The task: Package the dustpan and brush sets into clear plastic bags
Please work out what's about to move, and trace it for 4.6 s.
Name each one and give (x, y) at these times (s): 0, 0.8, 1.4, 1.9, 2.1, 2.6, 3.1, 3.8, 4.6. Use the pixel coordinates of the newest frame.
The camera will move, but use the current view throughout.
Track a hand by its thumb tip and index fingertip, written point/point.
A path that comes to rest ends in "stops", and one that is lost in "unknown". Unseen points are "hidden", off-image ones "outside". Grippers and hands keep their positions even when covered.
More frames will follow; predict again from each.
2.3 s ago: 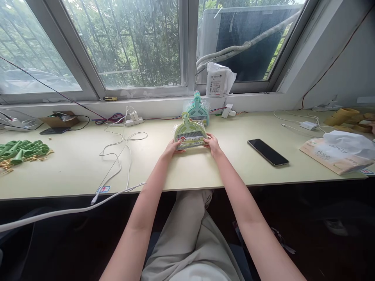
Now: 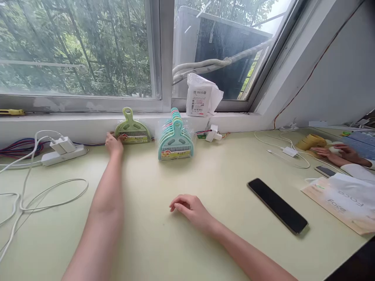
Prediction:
teal dustpan: (176, 144) (176, 144) (184, 151) (169, 174) (175, 179) (185, 184) (184, 195) (191, 183) (170, 187)
teal hand brush: (176, 144) (176, 144) (183, 151) (169, 171) (175, 176) (184, 180) (184, 189) (190, 177) (170, 184)
colorful paper label: (175, 155) (175, 155) (188, 163) (182, 185) (187, 192) (199, 195) (198, 204) (205, 194) (204, 211)
clear plastic bag: (176, 140) (176, 140) (184, 149) (171, 174) (176, 180) (180, 189) (159, 206) (65, 200) (62, 224)
left hand: (120, 136)/(112, 134) (159, 155)/(154, 148) (179, 164)/(176, 154) (167, 195)/(162, 183) (169, 208)/(166, 189) (167, 204)/(174, 202) (153, 198)/(155, 184) (70, 212)/(12, 223) (153, 193)/(156, 191)
right hand: (176, 204)/(170, 210) (177, 207)/(171, 210) (187, 198)/(178, 196) (194, 191)/(190, 196) (197, 192)/(195, 188) (205, 190)/(206, 182) (204, 196)/(203, 185) (208, 185)/(213, 182) (204, 190)/(205, 194)

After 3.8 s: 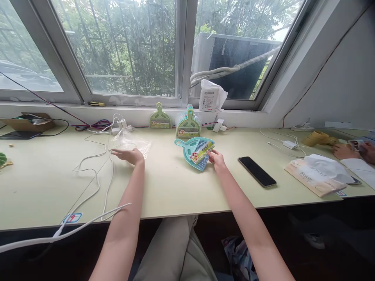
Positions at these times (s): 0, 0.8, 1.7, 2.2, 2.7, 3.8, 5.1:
teal dustpan: (196, 152) (182, 151) (192, 163) (188, 167) (182, 159) (180, 161) (199, 163)
teal hand brush: (196, 150) (182, 151) (192, 161) (191, 161) (221, 148) (215, 164) (200, 162)
colorful paper label: (202, 153) (199, 157) (235, 149) stops
left hand: (133, 150)/(114, 147) (172, 149)/(173, 150) (183, 155)/(186, 158) (182, 153)/(181, 159) (169, 152)/(171, 156) (167, 152)/(167, 154) (182, 161)/(186, 158)
right hand: (206, 150)/(210, 150) (203, 152)/(204, 156) (196, 155)/(197, 159) (194, 155)/(194, 159) (220, 143)/(213, 145) (207, 158)/(208, 157) (194, 161)/(192, 157)

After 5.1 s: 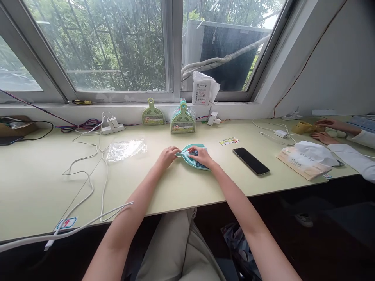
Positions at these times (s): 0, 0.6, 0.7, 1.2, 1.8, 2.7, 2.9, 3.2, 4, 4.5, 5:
teal dustpan: (195, 158) (195, 156) (195, 156) (195, 163) (183, 164) (175, 147) (172, 148) (172, 147) (184, 151) (183, 152) (181, 145)
teal hand brush: (196, 157) (196, 156) (197, 156) (195, 163) (183, 163) (175, 147) (172, 148) (172, 147) (184, 150) (183, 149) (181, 143)
colorful paper label: (229, 141) (229, 141) (229, 141) (229, 141) (229, 141) (216, 141) (199, 149) (198, 149) (186, 155) (185, 157) (187, 151)
left hand: (178, 157)/(181, 154) (176, 158)/(184, 156) (177, 158)/(185, 156) (177, 154)/(182, 154) (168, 143)/(166, 137) (169, 147)/(166, 147) (167, 146)/(164, 147) (167, 146)/(164, 147) (177, 146)/(179, 150) (180, 154)/(178, 151) (179, 150)/(175, 146)
right hand: (190, 156)/(188, 152) (189, 156)/(189, 143) (189, 157)/(188, 144) (189, 155)/(188, 149) (190, 152)/(188, 155) (211, 146)/(210, 147) (204, 146)/(208, 147) (202, 153)/(205, 150) (193, 152)/(193, 152) (194, 152)/(192, 149) (189, 150)/(189, 147)

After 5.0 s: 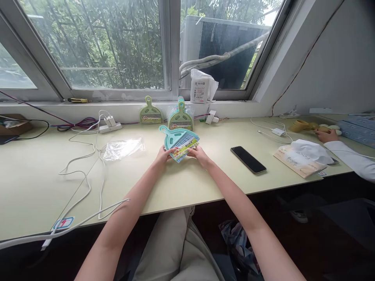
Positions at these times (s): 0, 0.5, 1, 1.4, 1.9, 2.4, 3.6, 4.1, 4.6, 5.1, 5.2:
teal dustpan: (179, 143) (181, 145) (181, 143) (182, 143) (183, 143) (185, 143) (188, 146) (183, 151) (180, 151) (183, 144) (183, 142)
teal hand brush: (179, 141) (181, 143) (181, 143) (182, 142) (183, 142) (186, 143) (188, 144) (183, 149) (180, 148) (182, 144) (183, 142)
colorful paper label: (185, 149) (187, 149) (188, 148) (188, 147) (189, 148) (192, 147) (193, 147) (188, 152) (184, 153) (186, 149) (186, 148)
clear plastic bag: (124, 148) (124, 148) (124, 148) (124, 148) (124, 148) (124, 148) (157, 145) (155, 142) (160, 141) (169, 139) (169, 132)
left hand: (177, 148)/(173, 144) (183, 152)/(178, 142) (183, 151)/(178, 144) (180, 153)/(176, 144) (182, 154)/(177, 144) (158, 142)/(157, 139) (164, 153)/(166, 154) (160, 148)/(159, 149) (165, 146)/(167, 145) (177, 149)/(181, 146) (177, 148)/(179, 140)
right hand: (187, 148)/(187, 145) (191, 145)/(190, 144) (188, 147)/(188, 146) (189, 146)/(188, 145) (189, 148)/(191, 146) (190, 147)/(192, 145) (195, 148)/(196, 146) (190, 153)/(191, 150) (186, 152)/(188, 148) stops

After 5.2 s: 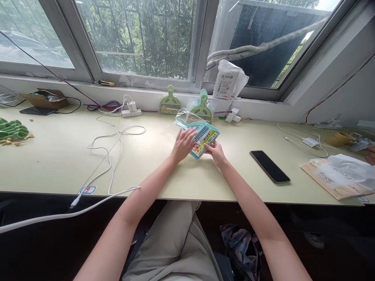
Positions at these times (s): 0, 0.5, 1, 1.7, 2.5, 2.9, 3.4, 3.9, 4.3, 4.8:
teal dustpan: (201, 137) (203, 131) (203, 130) (205, 130) (206, 129) (208, 129) (205, 129) (208, 132) (205, 129) (208, 129)
teal hand brush: (200, 136) (203, 131) (203, 130) (205, 130) (206, 129) (208, 129) (205, 129) (208, 132) (205, 129) (208, 129)
colorful paper label: (205, 142) (208, 140) (208, 139) (209, 138) (211, 138) (211, 138) (209, 139) (210, 143) (208, 139) (211, 137)
clear plastic bag: (190, 123) (196, 117) (198, 118) (197, 120) (199, 119) (202, 120) (204, 121) (206, 125) stops
left hand: (194, 141)/(198, 133) (191, 132)/(191, 129) (198, 139)/(199, 133) (197, 143)/(188, 128) (200, 139)/(197, 133) (199, 138)/(201, 137) (201, 142)/(198, 138) (203, 144)/(201, 140) (199, 141)/(198, 137) (198, 139)/(200, 135)
right hand: (203, 143)/(206, 141) (207, 140)/(208, 140) (206, 140)/(208, 139) (208, 140)/(210, 139) (209, 139)/(210, 138) (210, 139)/(211, 137) (210, 137)/(210, 137) (220, 136)/(219, 138) (214, 138)/(215, 134) (212, 139)/(216, 135)

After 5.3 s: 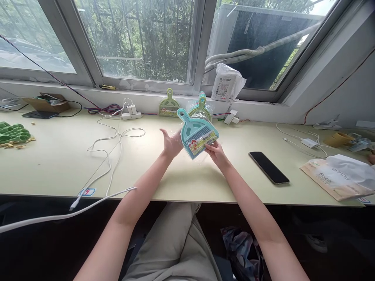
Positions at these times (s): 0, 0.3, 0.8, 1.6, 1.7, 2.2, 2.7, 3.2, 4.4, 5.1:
teal dustpan: (197, 135) (194, 137) (203, 132) (203, 131) (203, 131) (197, 131) (188, 132) (190, 131) stops
teal hand brush: (197, 135) (194, 137) (203, 132) (203, 131) (203, 131) (197, 131) (188, 131) (190, 130) stops
colorful paper label: (203, 143) (200, 145) (207, 140) (207, 139) (207, 139) (201, 138) (191, 138) (193, 137) stops
clear plastic bag: (197, 133) (194, 135) (203, 131) (203, 131) (203, 131) (198, 134) (188, 134) (190, 133) stops
left hand: (170, 125)/(189, 125) (176, 129)/(197, 131) (197, 140)/(199, 136) (201, 143)/(199, 138) (200, 144)/(198, 138) (193, 143)/(194, 137) (181, 141)/(183, 138) (183, 140)/(186, 137) (186, 142)/(188, 138) (185, 142)/(188, 139)
right hand: (206, 145)/(208, 139) (203, 147)/(203, 140) (209, 143)/(212, 137) (210, 142)/(212, 136) (210, 142)/(212, 136) (212, 140)/(208, 139) (215, 145)/(208, 138) (206, 146)/(202, 140) (211, 141)/(208, 136) (210, 142)/(207, 138)

